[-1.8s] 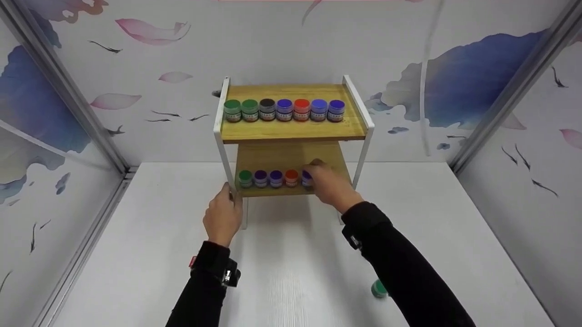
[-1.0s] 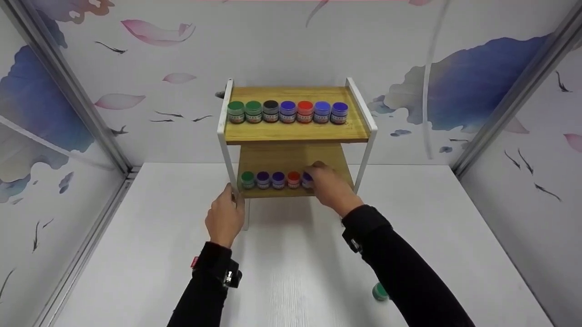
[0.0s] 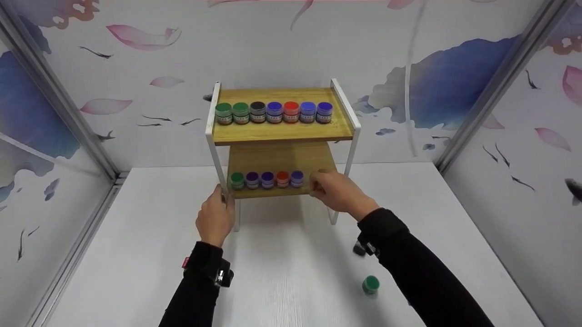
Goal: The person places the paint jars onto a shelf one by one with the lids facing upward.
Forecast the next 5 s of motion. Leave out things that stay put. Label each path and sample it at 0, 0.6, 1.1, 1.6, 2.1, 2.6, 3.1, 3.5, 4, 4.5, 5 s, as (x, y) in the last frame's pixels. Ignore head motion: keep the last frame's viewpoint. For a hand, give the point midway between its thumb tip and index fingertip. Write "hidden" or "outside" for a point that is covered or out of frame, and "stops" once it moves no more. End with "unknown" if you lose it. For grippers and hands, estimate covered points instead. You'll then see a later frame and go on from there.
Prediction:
right hand: (315, 193) (337, 212) (360, 222) (363, 237) (360, 248) (359, 251) (356, 251) (358, 250) (360, 248) (355, 250) (354, 247)

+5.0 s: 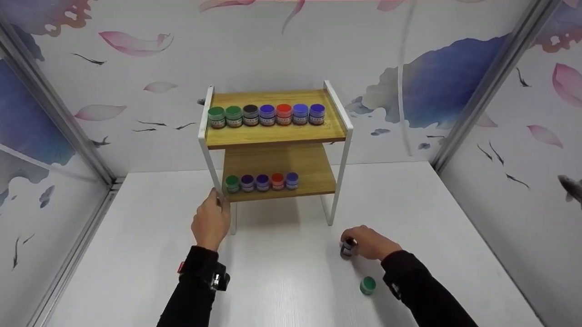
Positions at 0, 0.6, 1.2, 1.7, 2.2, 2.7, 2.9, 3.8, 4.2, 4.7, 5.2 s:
black-lidded paint jar: (347, 248) (346, 245) (342, 238) (333, 226) (324, 216) (314, 200) (313, 192) (306, 180) stops
right hand: (351, 248) (348, 244) (343, 237) (335, 225) (325, 215) (316, 200) (314, 193) (309, 180) (308, 179) (309, 173) (317, 194)

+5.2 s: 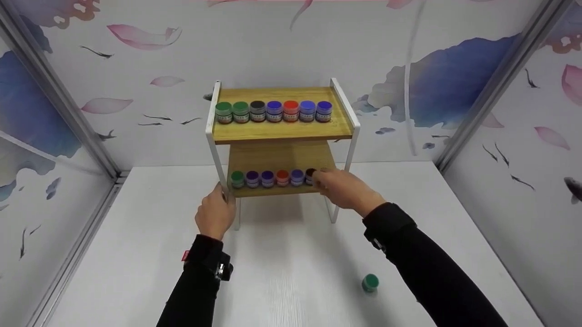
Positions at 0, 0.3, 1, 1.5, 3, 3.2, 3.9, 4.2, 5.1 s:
green-lidded paint jar: (370, 282) (370, 282) (370, 282) (370, 282) (350, 256) (348, 254) (347, 236) (343, 231) (331, 196)
right hand: (321, 191) (336, 217) (357, 268) (364, 281) (352, 257) (351, 254) (347, 238) (346, 233) (334, 198)

